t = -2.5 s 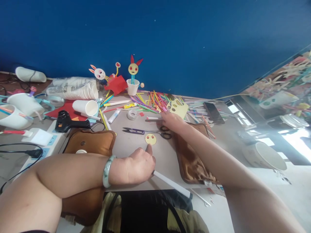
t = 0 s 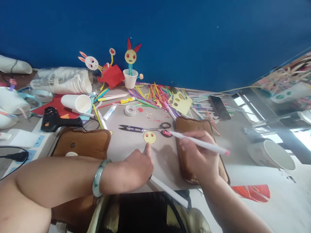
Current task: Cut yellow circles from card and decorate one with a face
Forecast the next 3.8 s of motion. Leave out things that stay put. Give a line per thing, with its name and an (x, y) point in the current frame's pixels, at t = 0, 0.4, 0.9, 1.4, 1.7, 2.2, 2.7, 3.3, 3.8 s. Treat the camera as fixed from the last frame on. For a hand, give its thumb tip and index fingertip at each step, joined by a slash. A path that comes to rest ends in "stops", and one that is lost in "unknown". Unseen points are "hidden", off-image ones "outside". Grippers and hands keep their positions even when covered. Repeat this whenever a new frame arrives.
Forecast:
white marker with pink end: (199, 142) (174, 143) (169, 146) (167, 148) (166, 148) (166, 146) stops
left hand: (143, 169)/(144, 163) (142, 166)/(149, 156) (142, 167)/(149, 155) (143, 168)/(150, 155) (142, 166)/(150, 152) (142, 167)/(149, 154) (141, 168)/(147, 159) (143, 168)/(150, 156) (142, 168)/(149, 156)
right hand: (183, 137)/(185, 136) (164, 139)/(163, 139) (160, 143)/(160, 143) stops

